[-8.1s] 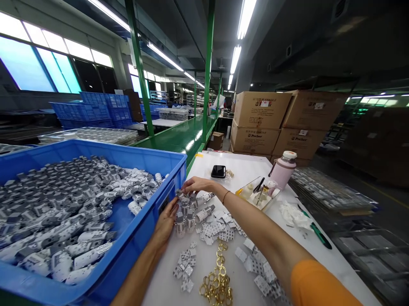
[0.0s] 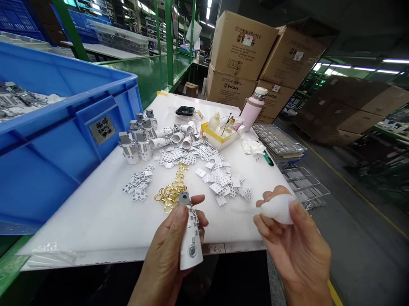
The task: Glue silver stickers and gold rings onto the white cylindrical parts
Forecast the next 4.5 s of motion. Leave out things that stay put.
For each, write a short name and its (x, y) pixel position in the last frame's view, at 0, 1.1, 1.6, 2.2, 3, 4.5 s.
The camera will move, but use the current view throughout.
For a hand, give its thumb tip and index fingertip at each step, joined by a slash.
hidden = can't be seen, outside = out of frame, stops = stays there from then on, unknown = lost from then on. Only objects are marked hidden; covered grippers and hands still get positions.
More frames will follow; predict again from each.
white cylindrical part with grey top: (190, 234) (203, 239) (202, 238) (202, 238) (200, 238) hidden
white glue bottle: (277, 209) (276, 233) (274, 233) (273, 233) (280, 248) (267, 186)
left hand: (185, 205)/(195, 198) (196, 202)/(210, 201) (195, 202)/(209, 200) stops
right hand: (290, 199)/(277, 209) (275, 218)/(260, 224) (272, 219)/(259, 224) (269, 219)/(256, 224) (274, 234)/(262, 235) (259, 187)/(263, 186)

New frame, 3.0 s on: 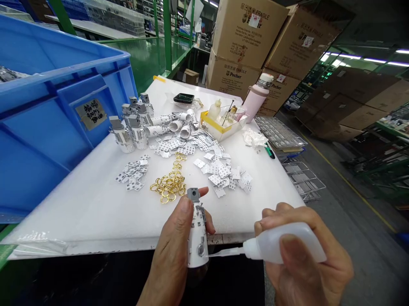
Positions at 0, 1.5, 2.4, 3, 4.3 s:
white cylindrical part with grey top: (197, 230) hidden (163, 222) (179, 218) (179, 212)
white glue bottle: (284, 244) (267, 178) (261, 175) stops
gold ring: hidden hidden (203, 200) (210, 209) (196, 229)
right hand: (280, 229)/(264, 229) (259, 179)/(263, 179) (204, 202)/(207, 201) (212, 212)/(210, 203) (206, 240)/(199, 227)

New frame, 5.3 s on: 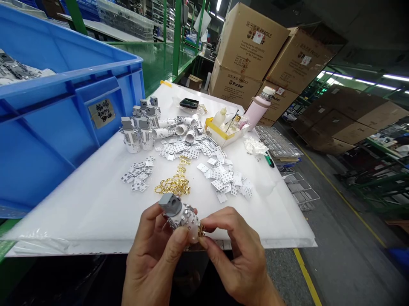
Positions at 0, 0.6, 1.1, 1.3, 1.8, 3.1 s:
white cylindrical part with grey top: (181, 218) (180, 211) (182, 218) (183, 214) (189, 212) (175, 205)
gold ring: (200, 231) (191, 229) (190, 238) (192, 235) (195, 235) hidden
thin black stick tool: (232, 121) (232, 121) (231, 119) (247, 106) (214, 208) (230, 120)
left hand: (188, 222)/(173, 206) (177, 204)/(167, 190) (202, 226)/(174, 193) (204, 224)/(175, 191) (203, 221)/(185, 192) (185, 206)/(171, 184)
right hand: (208, 241)/(203, 230) (236, 153)/(232, 149) (238, 104)/(239, 109) (260, 92)/(260, 100) (227, 191)/(227, 195) (232, 128)/(231, 133)

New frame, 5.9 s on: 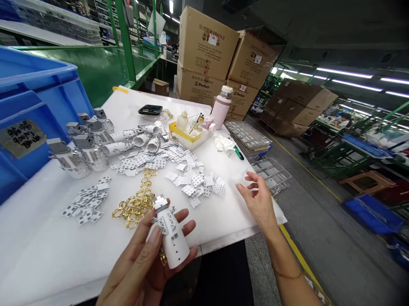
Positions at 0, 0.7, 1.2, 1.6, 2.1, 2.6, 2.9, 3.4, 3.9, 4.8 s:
white glue bottle: (251, 182) (243, 198) (241, 219) (238, 219) (235, 220) (235, 221) (249, 227) (241, 225) (241, 227) (242, 234)
right hand: (241, 185)/(247, 180) (245, 189)/(237, 195) (239, 213)/(229, 214) (231, 211)/(226, 213) (230, 213)/(223, 216) (227, 213)/(221, 215) (242, 217)/(232, 218) (233, 218)/(227, 218) (233, 219)/(226, 219) (231, 227)/(227, 227)

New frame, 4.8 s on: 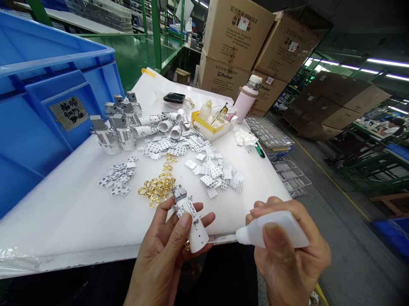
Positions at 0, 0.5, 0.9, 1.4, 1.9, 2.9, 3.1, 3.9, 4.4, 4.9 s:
white glue bottle: (273, 231) (295, 234) (279, 228) (268, 225) (280, 232) (279, 236) (273, 235) (272, 230) (274, 172) (263, 172)
gold ring: (187, 246) (181, 240) hidden hidden hidden hidden hidden hidden hidden hidden
left hand: (192, 208)/(178, 197) (188, 209)/(182, 191) (188, 210)/(181, 189) (186, 210)/(181, 192) (186, 210)/(186, 193) (187, 213)/(186, 193) (187, 215)/(186, 195) (186, 214)/(185, 195) (193, 215)/(175, 186) (198, 212)/(180, 183)
right hand: (261, 222)/(255, 221) (298, 227)/(275, 221) (275, 219)/(260, 217) (261, 216)/(253, 214) (277, 221)/(262, 217) (281, 229)/(261, 224) (269, 226)/(255, 223) (275, 218)/(260, 216) (262, 172)/(266, 172) (252, 189)/(241, 181)

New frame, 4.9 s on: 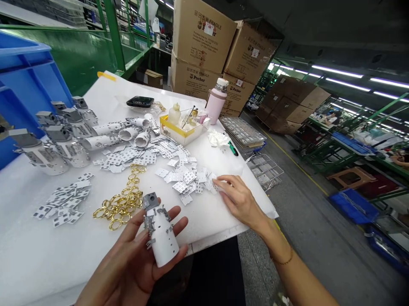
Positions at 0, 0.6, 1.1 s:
white cylindrical part with grey top: (160, 231) (164, 231) (168, 238)
gold ring: hidden (157, 258) (158, 267)
small white and silver patterned sticker: (216, 184) (212, 189) (161, 252)
left hand: (167, 228)/(149, 198) (165, 230)/(156, 209) (168, 228)/(174, 220)
right hand: (226, 191)/(215, 185) (219, 194)/(214, 193) (183, 247)/(168, 250)

